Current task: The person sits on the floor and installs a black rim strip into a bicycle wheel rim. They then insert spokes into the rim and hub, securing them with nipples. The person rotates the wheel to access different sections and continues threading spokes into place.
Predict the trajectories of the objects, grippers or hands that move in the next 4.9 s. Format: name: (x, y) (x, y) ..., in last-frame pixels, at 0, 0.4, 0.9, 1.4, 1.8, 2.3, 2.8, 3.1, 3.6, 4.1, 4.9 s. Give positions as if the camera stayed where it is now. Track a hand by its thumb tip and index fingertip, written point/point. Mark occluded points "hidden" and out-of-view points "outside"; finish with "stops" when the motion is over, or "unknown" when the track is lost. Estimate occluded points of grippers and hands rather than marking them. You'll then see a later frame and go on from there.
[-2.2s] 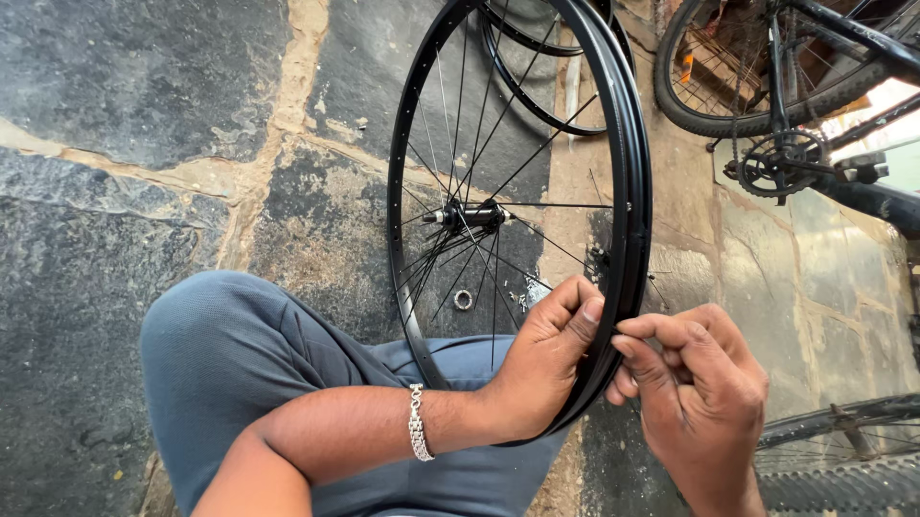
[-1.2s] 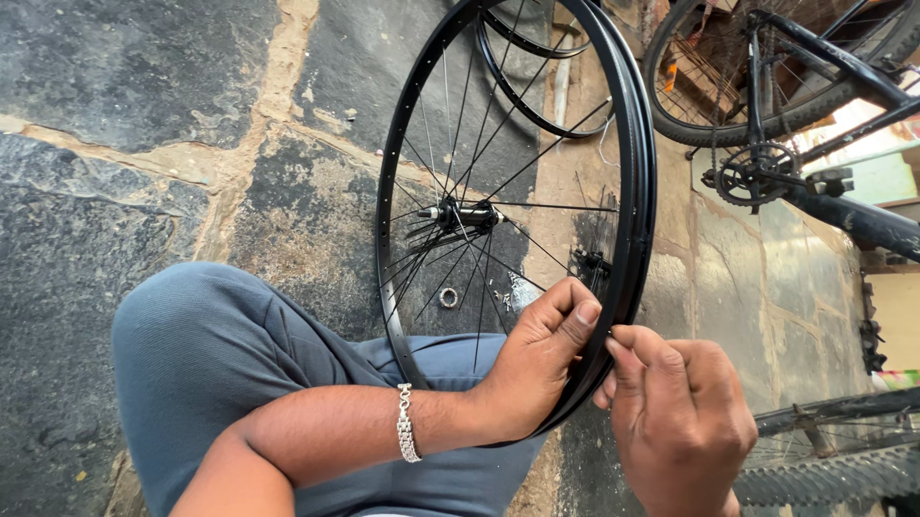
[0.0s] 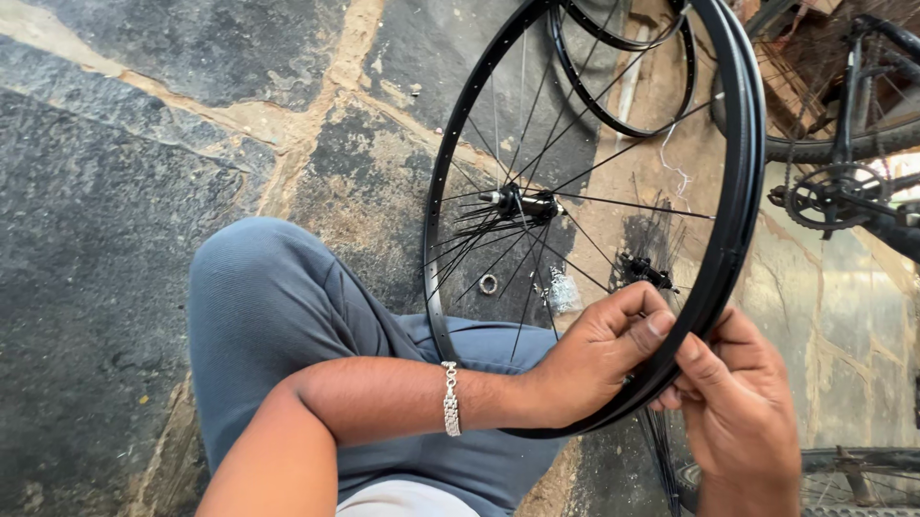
black spoked bicycle wheel: (540, 207) (540, 207) (534, 206) (520, 202) (519, 202) (516, 203) (520, 205) (519, 203) (520, 202) (527, 202) (530, 199)
left hand: (661, 317)/(660, 343) (659, 323)/(657, 307) (642, 327)/(650, 321) (647, 346)/(655, 333) (655, 347)/(664, 332) (651, 348)/(659, 329) (648, 350)/(660, 333) (651, 352)/(659, 339) (649, 346)/(652, 335) stops
right hand: (692, 332)/(679, 321) (690, 333)/(676, 304) (696, 342)/(692, 325) (696, 342)/(719, 351) (701, 344)/(726, 351) (690, 352)/(721, 367) (682, 381)/(709, 381) (679, 368)/(712, 378) (683, 378)/(704, 377) (669, 369)/(699, 370) (668, 373)/(705, 373)

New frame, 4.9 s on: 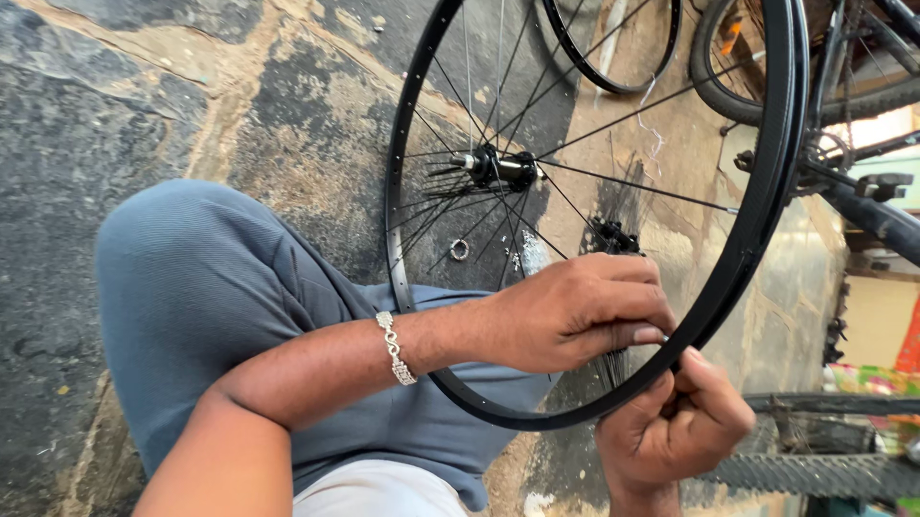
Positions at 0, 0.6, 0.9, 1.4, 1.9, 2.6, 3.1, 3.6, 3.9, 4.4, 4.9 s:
left hand: (658, 345)/(657, 333) (654, 349)/(660, 333) (652, 345)/(669, 334) (667, 356)/(674, 329) (668, 360)/(682, 325) (407, 79)/(405, 91) (415, 87)/(414, 91) (414, 96)/(413, 86) (412, 95)/(417, 75) (431, 33)/(438, 19) (435, 13)/outside
right hand: (661, 368)/(698, 367) (680, 369)/(698, 370) (713, 359)/(652, 322) (702, 360)/(632, 323) (704, 347)/(650, 343) (712, 328)/(671, 355) (667, 343)/(666, 361) (669, 347)/(665, 364) (672, 345)/(664, 367) (657, 344)/(663, 376) (617, 356)/(631, 379)

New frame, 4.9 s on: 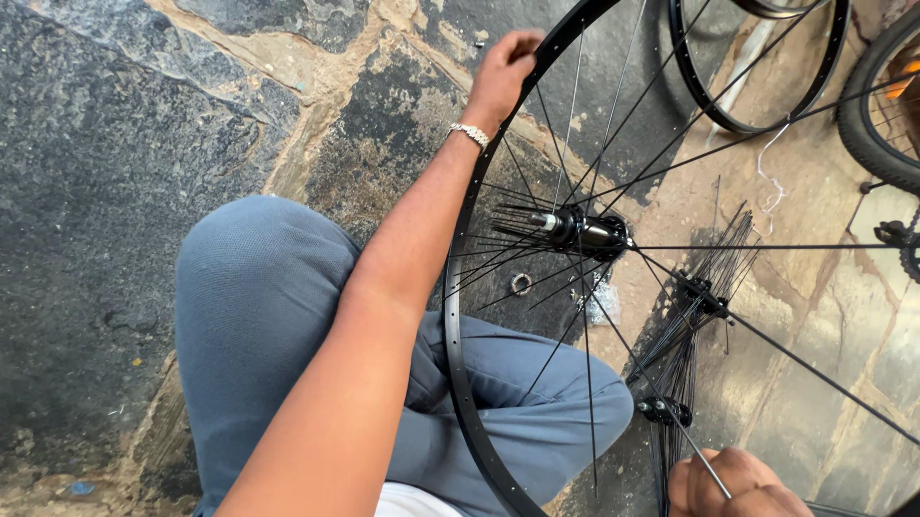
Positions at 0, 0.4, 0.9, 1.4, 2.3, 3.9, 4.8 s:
black spoked bicycle wheel: (601, 237) (599, 236) (597, 236) (598, 236) (602, 236) (624, 240) (893, 432)
left hand: (544, 43)/(557, 24) outside outside outside outside/(596, 3) unknown
right hand: (682, 469)/(694, 505) (708, 464)/(727, 490) (694, 463)/(707, 484) (701, 465)/(709, 488) (735, 457)/(738, 483) outside outside

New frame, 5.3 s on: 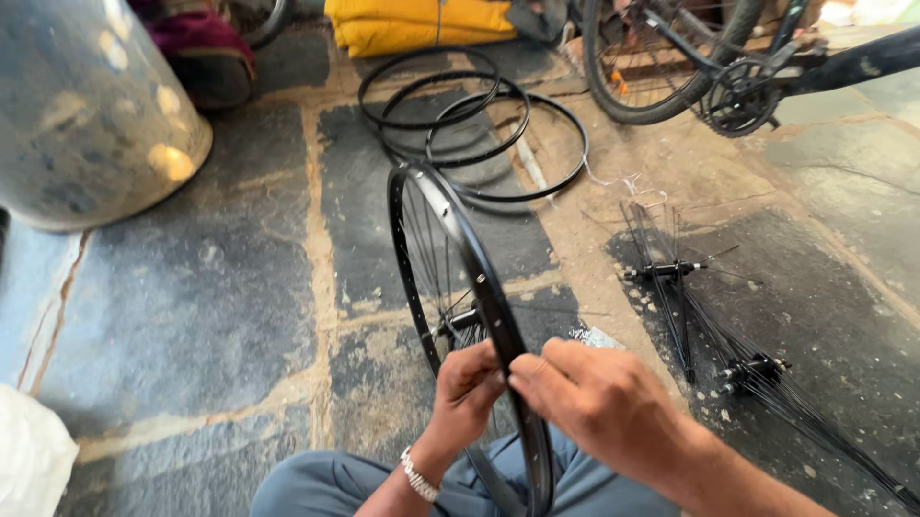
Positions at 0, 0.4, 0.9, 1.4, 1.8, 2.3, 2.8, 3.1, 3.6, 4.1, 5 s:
black spoked bicycle wheel: (469, 319) (469, 317) (456, 320) (453, 319) (451, 317) (441, 319) (438, 324) (436, 326) (434, 326) (447, 328) (461, 319)
left hand: (512, 371)/(519, 370) (490, 389)/(493, 377) (477, 381)/(486, 377) (468, 388)/(477, 379) (466, 385)/(478, 374) (467, 387)/(478, 381) (465, 379)/(476, 377) (465, 386)/(477, 374) (461, 382)/(473, 379) (459, 383)/(473, 379) (482, 393)/(477, 371)
right hand: (521, 386)/(529, 370) (503, 404)/(501, 383) (485, 399)/(482, 371) (476, 400)/(476, 376) (471, 395)/(474, 376) (476, 397)/(469, 371) (471, 400)/(476, 372) (469, 391)/(477, 377) (490, 450)/(501, 385) outside/(500, 501) (563, 439)/(561, 435)

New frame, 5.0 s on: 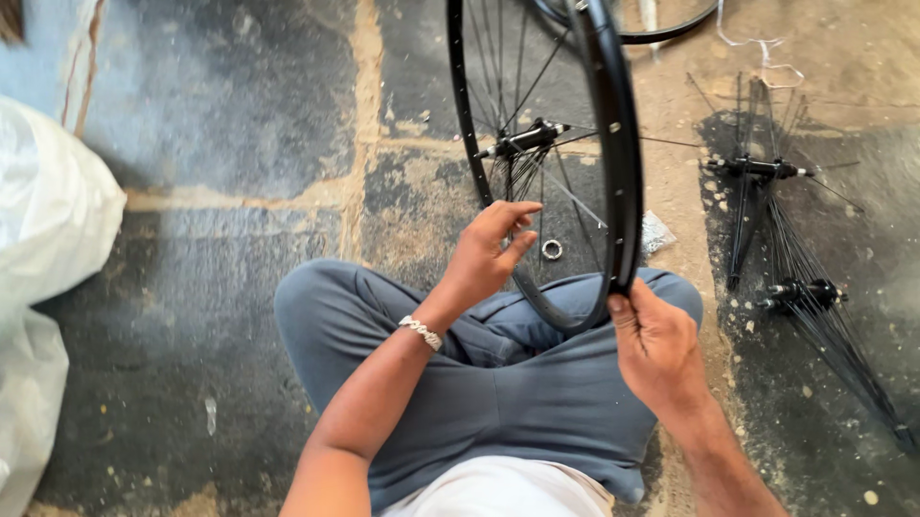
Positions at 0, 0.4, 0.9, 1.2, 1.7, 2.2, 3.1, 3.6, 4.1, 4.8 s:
left hand: (530, 230)/(531, 207) (546, 216)/(532, 192) (587, 222)/(602, 206) (608, 229)/(628, 235) (595, 223)/(619, 240) (592, 226)/(616, 239) (581, 229)/(603, 240) (587, 226)/(611, 232) stops
right hand: (610, 291)/(605, 289) (611, 295)/(610, 289) (615, 290)/(608, 286) (616, 296)/(613, 296) (612, 329)/(610, 335) (581, 476)/(571, 467) (574, 451)/(567, 442) (641, 276)/(665, 262) (612, 262)/(636, 253) (606, 257)/(617, 228)

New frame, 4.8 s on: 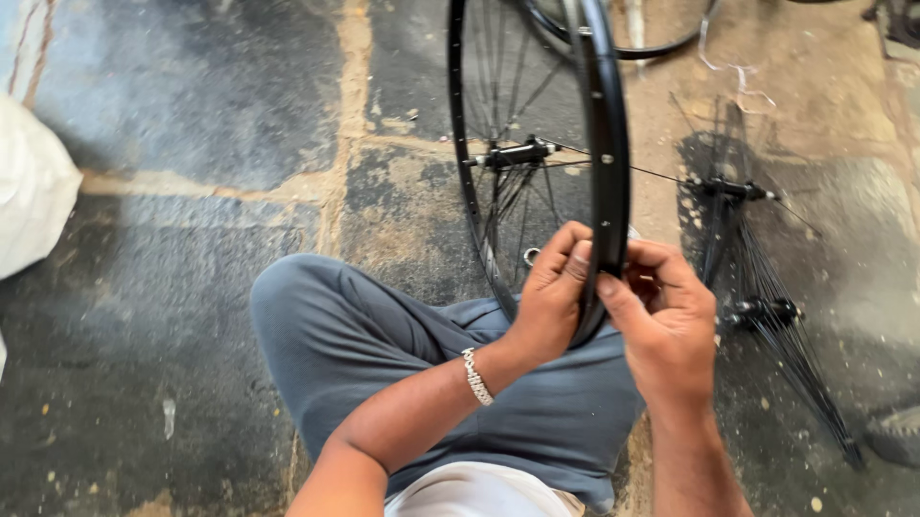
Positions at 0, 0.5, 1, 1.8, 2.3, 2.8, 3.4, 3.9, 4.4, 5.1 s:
black spoked bicycle wheel: (525, 154) (503, 156) (504, 146) (526, 137) (527, 151) (536, 150) (534, 156) (534, 146) stops
left hand: (587, 245)/(604, 257) (601, 239)/(615, 251) (633, 214)/(651, 229) (533, 227)/(529, 203) (451, 99)/(435, 85) (465, 106)/(458, 102) (464, 110)/(460, 107) (438, 21)/(456, 34) (439, 14)/(446, 50) outside/(456, 0)
right hand: (601, 277)/(614, 248) (602, 267)/(567, 215) (636, 235)/(595, 204) (653, 244)/(625, 225) (617, 284)/(593, 261) (629, 282)/(604, 259) (622, 290)/(602, 265) (623, 299)/(605, 276) (614, 309)/(597, 285) (622, 308)/(607, 284)

